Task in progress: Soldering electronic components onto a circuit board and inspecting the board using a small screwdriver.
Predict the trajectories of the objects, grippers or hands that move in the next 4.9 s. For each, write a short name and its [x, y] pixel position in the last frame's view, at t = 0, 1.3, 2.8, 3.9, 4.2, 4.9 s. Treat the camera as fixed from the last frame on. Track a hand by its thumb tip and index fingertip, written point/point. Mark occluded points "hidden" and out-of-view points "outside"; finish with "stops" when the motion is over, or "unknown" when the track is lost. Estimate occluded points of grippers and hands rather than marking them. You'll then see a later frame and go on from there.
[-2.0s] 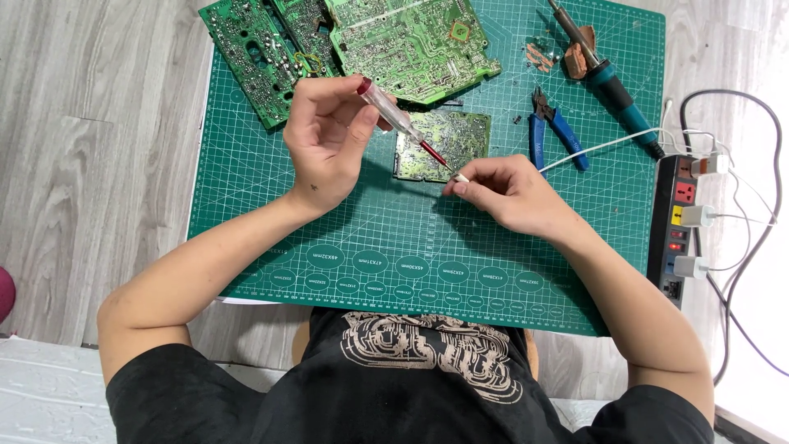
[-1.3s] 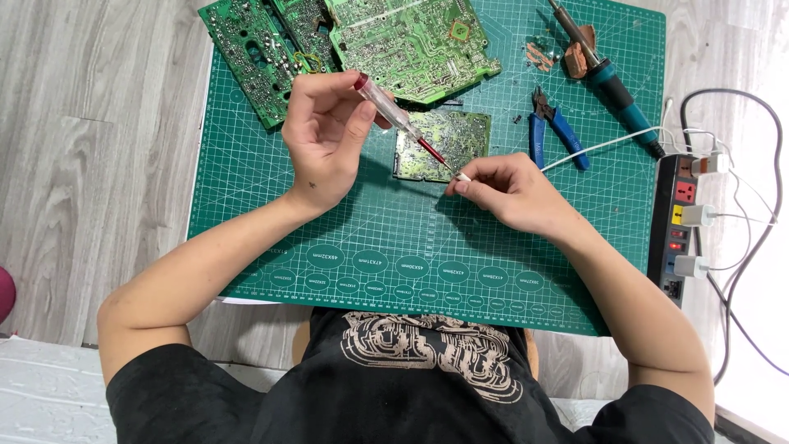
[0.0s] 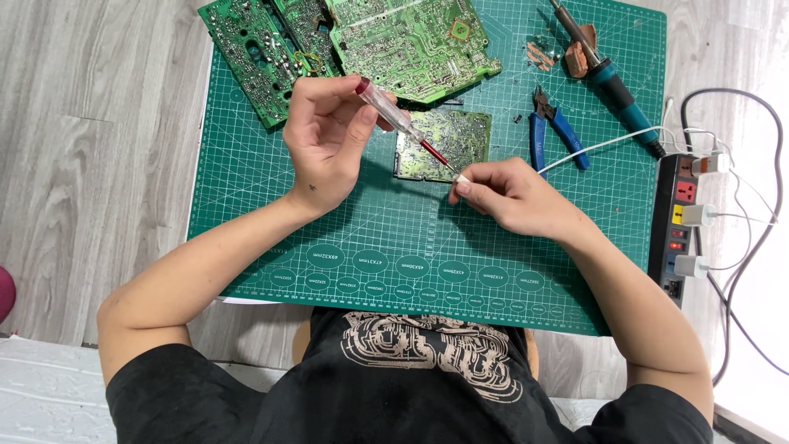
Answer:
white charging cable: [592, 148] [594, 155] [591, 155] [592, 155] [590, 153] [587, 168]
left hand: [375, 116]/[355, 87] [388, 125]/[368, 96] [392, 136]/[367, 114] [373, 102]/[351, 57] [372, 99]/[356, 54] [375, 101]/[354, 78]
right hand: [460, 188]/[453, 206] [461, 184]/[449, 209] [462, 180]/[452, 208] [449, 195]/[440, 189] [445, 188]/[454, 169] [464, 172]/[469, 159]

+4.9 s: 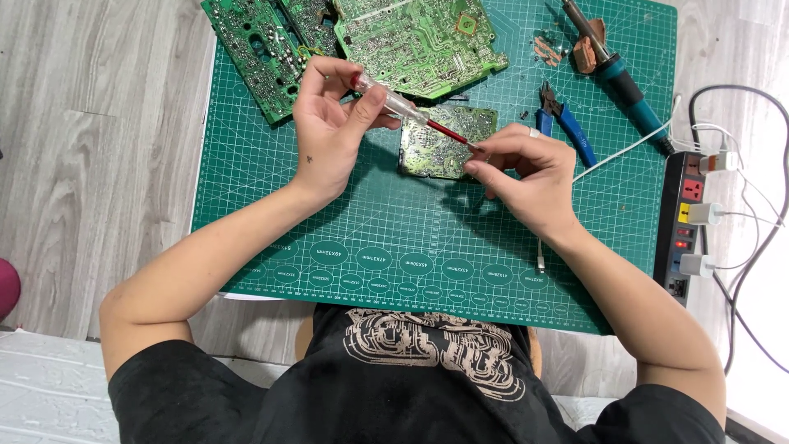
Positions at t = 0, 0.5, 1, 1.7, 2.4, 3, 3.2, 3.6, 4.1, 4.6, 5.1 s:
clear and red tester screwdriver: [413, 113] [416, 115] [415, 118] [389, 115] [404, 136] [406, 138] [407, 139] [407, 137] [411, 142] [400, 124] [420, 130]
white charging cable: [595, 165] [595, 165] [595, 165] [606, 162] [579, 151] [576, 151] [576, 152] [579, 152] [601, 151] outside hidden
left hand: [380, 97]/[359, 73] [382, 101]/[356, 84] [380, 101]/[356, 82] [372, 86]/[354, 45] [393, 107]/[377, 72] [396, 115]/[383, 89] [396, 117]/[383, 90] [396, 114]/[383, 86] [400, 114]/[386, 88] [380, 91]/[367, 62] [403, 99]/[393, 71]
right hand: [470, 169]/[474, 156] [475, 164]/[482, 152] [476, 161]/[477, 150] [537, 258]/[529, 251] [457, 188]/[444, 183] [458, 201]/[439, 186] [456, 198]/[440, 185] [460, 194]/[442, 183] [471, 174]/[461, 163] outside [751, 286]/[762, 277]

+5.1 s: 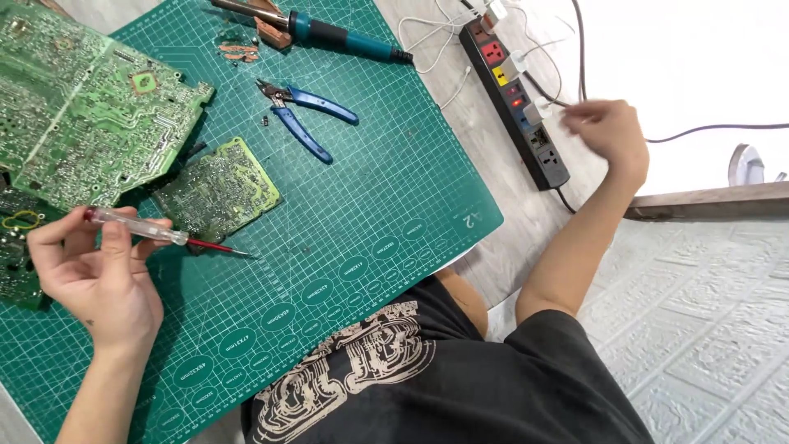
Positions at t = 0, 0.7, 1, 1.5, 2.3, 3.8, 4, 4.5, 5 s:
clear and red tester screwdriver: [170, 236] [179, 241] [172, 240] [152, 256] [115, 269] [110, 269] [109, 270] [111, 270] [102, 270]
white charging cable: [440, 55] [431, 55] [421, 53] [44, 184] [104, 274] [45, 297] [50, 295] [46, 298] [17, 311]
left hand: [118, 228]/[82, 214] [130, 230]/[98, 219] [123, 232]/[88, 218] [104, 247]/[63, 235] [75, 261]/[37, 252] [75, 272]/[41, 262] [75, 273]/[40, 263] [75, 270]/[35, 266] [73, 272]/[18, 270]
right hand: [563, 126]/[565, 113] [468, 94]/[477, 87] [470, 71]/[468, 70] [358, 106]/[331, 103] [246, 258]/[235, 259] [248, 249]/[240, 249] [247, 251]/[240, 249] [247, 248]/[240, 247] [249, 244]/[242, 244]

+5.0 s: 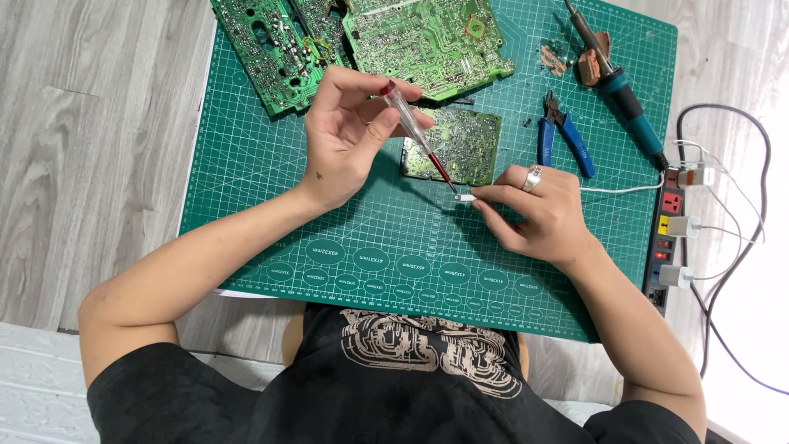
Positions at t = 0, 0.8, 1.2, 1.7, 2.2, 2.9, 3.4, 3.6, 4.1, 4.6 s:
clear and red tester screwdriver: [420, 138] [419, 139] [418, 137] [421, 141] [420, 144] [406, 138] [378, 140] [383, 142] [400, 156] [404, 157]
left hand: [399, 120]/[382, 90] [400, 121]/[384, 91] [401, 121]/[384, 88] [402, 124]/[388, 94] [402, 126]/[385, 101] [395, 106]/[403, 64] [339, 87]/[363, 125] [340, 93]/[379, 113] [358, 104]/[370, 137] [360, 109]/[367, 141]
right hand: [479, 197]/[478, 194] [479, 194]/[477, 189] [479, 194]/[477, 190] [479, 194]/[476, 189] [479, 195]/[477, 191] [478, 195]/[476, 191] [471, 203]/[468, 198] [467, 201]/[464, 197] [461, 200]/[463, 202] [460, 198]/[462, 199]

